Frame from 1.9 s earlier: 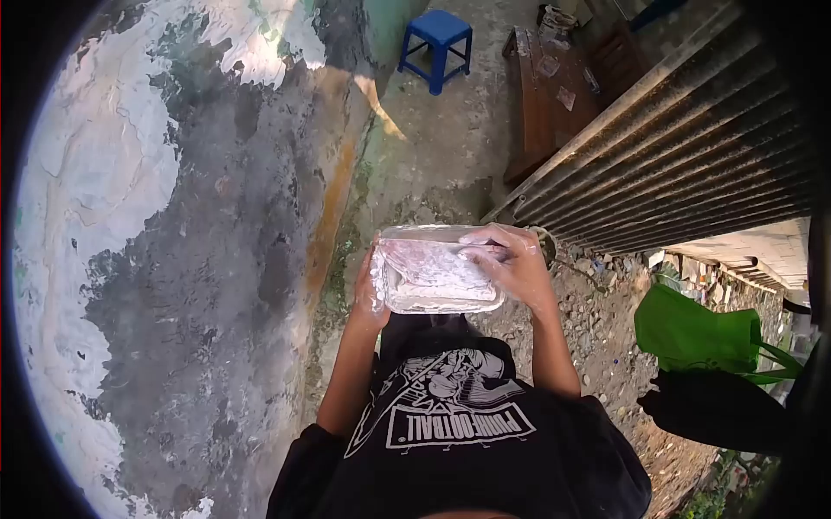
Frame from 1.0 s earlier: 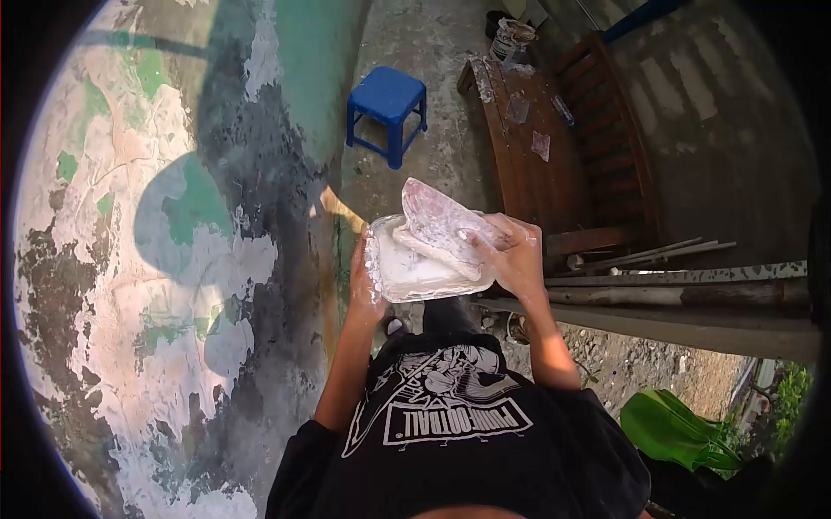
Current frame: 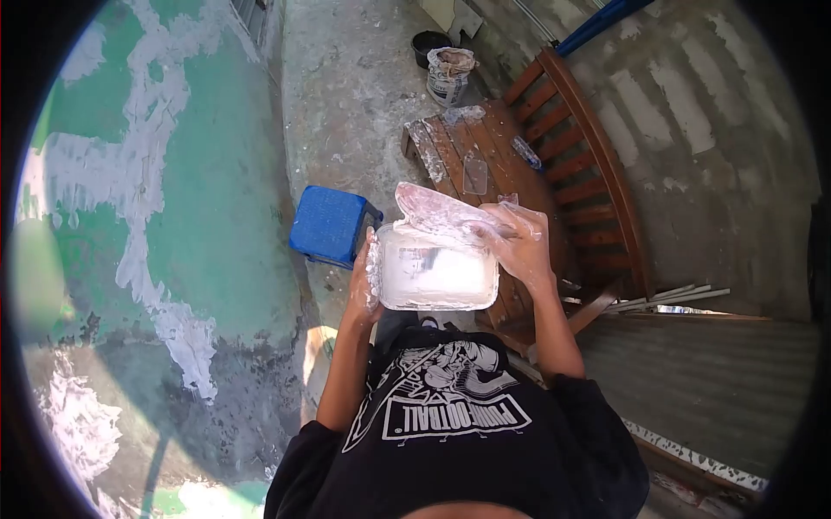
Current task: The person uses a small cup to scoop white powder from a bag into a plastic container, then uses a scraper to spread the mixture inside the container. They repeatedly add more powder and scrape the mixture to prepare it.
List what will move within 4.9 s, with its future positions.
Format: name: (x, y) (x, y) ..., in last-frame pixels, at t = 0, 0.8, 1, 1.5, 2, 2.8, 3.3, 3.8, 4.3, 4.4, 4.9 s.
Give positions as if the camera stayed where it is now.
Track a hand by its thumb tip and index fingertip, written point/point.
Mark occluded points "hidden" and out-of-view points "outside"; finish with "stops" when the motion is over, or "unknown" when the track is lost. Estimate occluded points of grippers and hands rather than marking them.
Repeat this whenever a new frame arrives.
rectangular plastic container: (436, 269) (449, 68) (446, 49) (396, 24) outside (414, 64) (437, 77) (460, 69) (459, 71) (459, 69) (452, 61)
flat pink scraper: (448, 215) (457, 30) (447, 20) (394, 4) outside (415, 50) (443, 73) (470, 66) (467, 66) (466, 65) (457, 56)
clear plastic water cup: (451, 115) (451, 115) (451, 115) (451, 115) (451, 115) (451, 115) (461, 88) (471, 68) (472, 85) (471, 87) (451, 114)
left hand: (370, 233)/(403, 231) (414, 39)/(425, 46) (421, 27)/(427, 33) (384, 8)/(386, 14) outside (408, 45)/(406, 48) (435, 67)/(435, 70) (461, 60)/(460, 63) (457, 60)/(458, 64) (458, 59)/(458, 63) (450, 50)/(450, 54)
right hand: (473, 230)/(481, 214) (476, 36)/(481, 28) (464, 22)/(467, 17) outside (453, 27)/(456, 28) (454, 111)/(457, 121) (455, 91)/(459, 93) (466, 69)/(466, 69) (465, 86)/(467, 87) (463, 86)/(465, 89) (448, 116)/(450, 122)

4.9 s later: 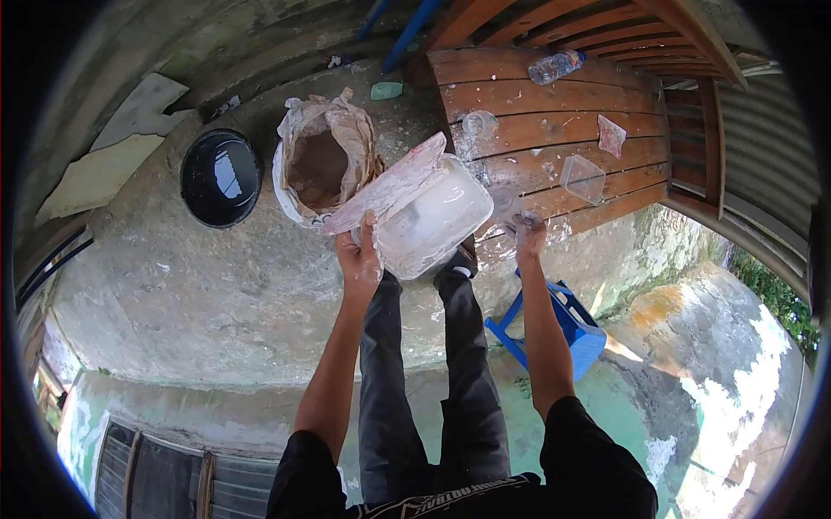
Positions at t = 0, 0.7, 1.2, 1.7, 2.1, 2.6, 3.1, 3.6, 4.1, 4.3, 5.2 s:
rectangular plastic container: (428, 218) (422, 204) (443, 189) (387, 204) (322, 197) (236, 208) (229, 216) (230, 216) (234, 211) (239, 212) (264, 220)
flat pink scraper: (386, 186) (386, 173) (393, 159) (357, 190) (265, 186) (184, 213) (183, 221) (186, 220) (188, 213) (192, 215) (216, 219)
clear plastic water cup: (504, 202) (481, 197) (512, 192) (514, 198) (505, 197) stops
powder-coated small plastic cup: (479, 127) (479, 127) (479, 127) (479, 127) (476, 125) (368, 170) hidden hidden hidden hidden (292, 171)
left hand: (368, 215)/(372, 208) (374, 207)/(376, 203) (382, 191)/(381, 182) (331, 213)/(330, 210) (263, 220)/(264, 211) (189, 242)/(198, 242) (186, 251)/(193, 246) (188, 248)/(193, 243) (189, 243)/(193, 238) (193, 245)/(197, 240) (219, 252)/(221, 242)
right hand: (514, 215)/(523, 211) (474, 222)/(498, 227) (521, 202)/(530, 197) (529, 193)/(546, 186) (483, 131)/(492, 130) (376, 169)/(388, 168) (317, 170)/(324, 149) (327, 163)/(331, 151) (334, 169)/(341, 167) (348, 168)/(354, 164) (293, 192)/(316, 183)

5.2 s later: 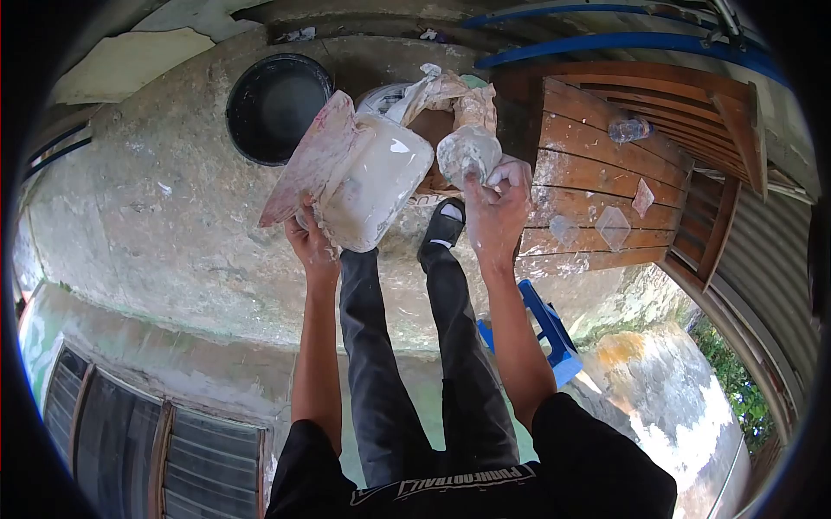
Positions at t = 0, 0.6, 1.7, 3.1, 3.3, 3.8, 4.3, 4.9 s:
rectangular plastic container: (374, 182) (423, 197) (421, 198) (423, 171) (420, 168) (402, 163) (406, 163) (411, 171)
flat pink scraper: (310, 160) (366, 168) (358, 172) (373, 139) (371, 138) (352, 135) (358, 135) (365, 142)
powder-coated small plastic cup: (467, 156) (455, 223) (460, 211) (509, 167) (500, 166) (466, 155) (486, 160) (473, 175)
left hand: (306, 201)/(302, 188) (354, 208)/(359, 197) (351, 211)/(351, 199) (356, 178)/(358, 171) (353, 176)/(355, 168) (338, 172)/(341, 166) (342, 174)/(344, 166) (349, 180)/(353, 174)
right hand: (459, 176)/(487, 179) (434, 254)/(464, 246) (445, 232)/(475, 238) (488, 191)/(510, 203) (487, 188)/(509, 202) (464, 176)/(492, 175) (460, 181)/(499, 145) (455, 215)/(488, 139)

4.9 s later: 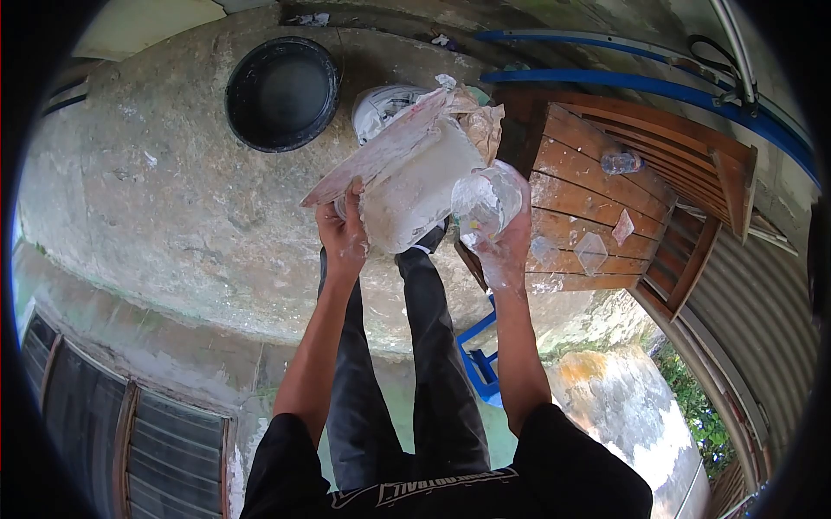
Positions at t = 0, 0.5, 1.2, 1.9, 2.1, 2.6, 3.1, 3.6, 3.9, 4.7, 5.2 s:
rectangular plastic container: (418, 184) (415, 190) (407, 196) (395, 193) (394, 191) (392, 185) (394, 177) (363, 154) (332, 141) (339, 143) (342, 138)
flat pink scraper: (377, 148) (373, 154) (364, 161) (351, 160) (351, 157) (350, 151) (352, 143) (304, 127) (266, 122) (278, 116) (278, 108)
powder-coated small plastic cup: (486, 201) (462, 201) (462, 221) (451, 205) (455, 205) (416, 209) (439, 196) (461, 159) hidden hidden hidden
left hand: (355, 185)/(359, 178) (352, 191)/(356, 183) (342, 198)/(346, 190) (336, 198)/(336, 184) unknown
right hand: (466, 240)/(501, 166) (472, 211)/(488, 172) (446, 238)/(472, 193) (492, 218)/(483, 169) (463, 225)/(481, 172) (400, 235)/(422, 202) (430, 222)/(463, 172) (469, 162)/(479, 136) (411, 146)/(422, 131) (404, 151)/(408, 146) (408, 154)/(412, 145)

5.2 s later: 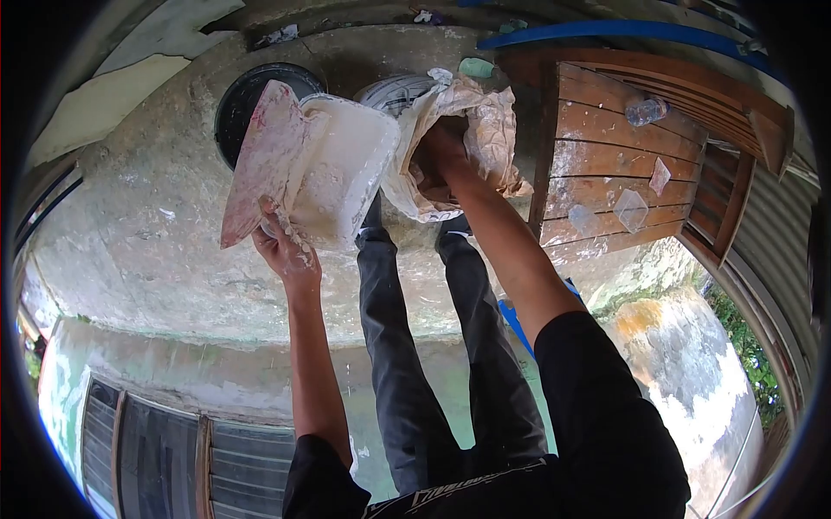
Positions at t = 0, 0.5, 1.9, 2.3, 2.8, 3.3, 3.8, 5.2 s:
rectangular plastic container: (340, 171) (345, 181) (441, 225) (417, 226) (344, 229) (328, 222) (330, 213) (452, 224)
flat pink scraper: (264, 162) (270, 171) (377, 197) (347, 206) (275, 225) (258, 222) (259, 210) (394, 194)
powder-coated small plastic cup: hidden hidden (504, 238) (511, 191) hidden hidden hidden (545, 241)
left hand: (270, 209)/(260, 194) (276, 220)/(271, 204) (373, 250)/(372, 233) (349, 256)/(343, 238) (286, 270)/(279, 252) (269, 266)/(266, 249) (271, 254)/(268, 241) (387, 245)/(387, 227)
right hand: (421, 150)/(423, 138) (414, 143)/(414, 126) (505, 261)/(540, 235) (522, 209)/(519, 186) (428, 151)/(427, 150) (437, 135)/(438, 134) (432, 131)/(433, 119) (531, 268)/(570, 239)

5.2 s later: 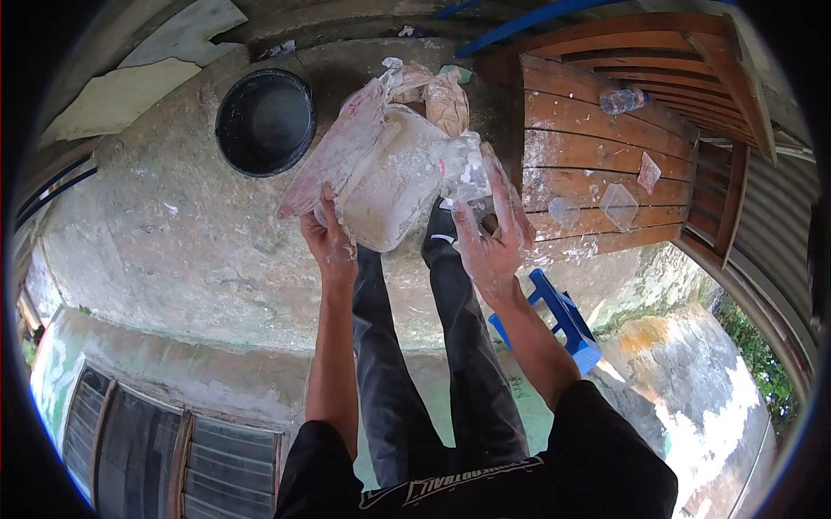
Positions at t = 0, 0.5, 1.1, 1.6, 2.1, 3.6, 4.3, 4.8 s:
rectangular plastic container: (391, 179) (395, 183) (339, 173) (302, 171) (302, 162) (390, 170) (361, 178) (310, 184)
flat pink scraper: (336, 151) (336, 153) (267, 163) (240, 164) (237, 152) (319, 147) (289, 162) (245, 177)
powder-coated small plastic cup: (464, 169) (466, 179) (437, 126) hidden hidden (452, 233) (446, 123) hidden
left hand: (327, 193)/(332, 182) (329, 198)/(333, 187) (273, 203)/(272, 191) (243, 202)/(242, 191) (241, 191)/(242, 185) (315, 192)/(317, 181) (293, 207)/(294, 199) (250, 217)/(252, 204)
right hand: (457, 203)/(488, 162) (459, 208)/(492, 171) (452, 139)/(457, 119) (403, 133)/(403, 131) (393, 131)/(395, 122) (451, 252)/(475, 215) (456, 143)/(463, 120) (402, 131)/(404, 133)

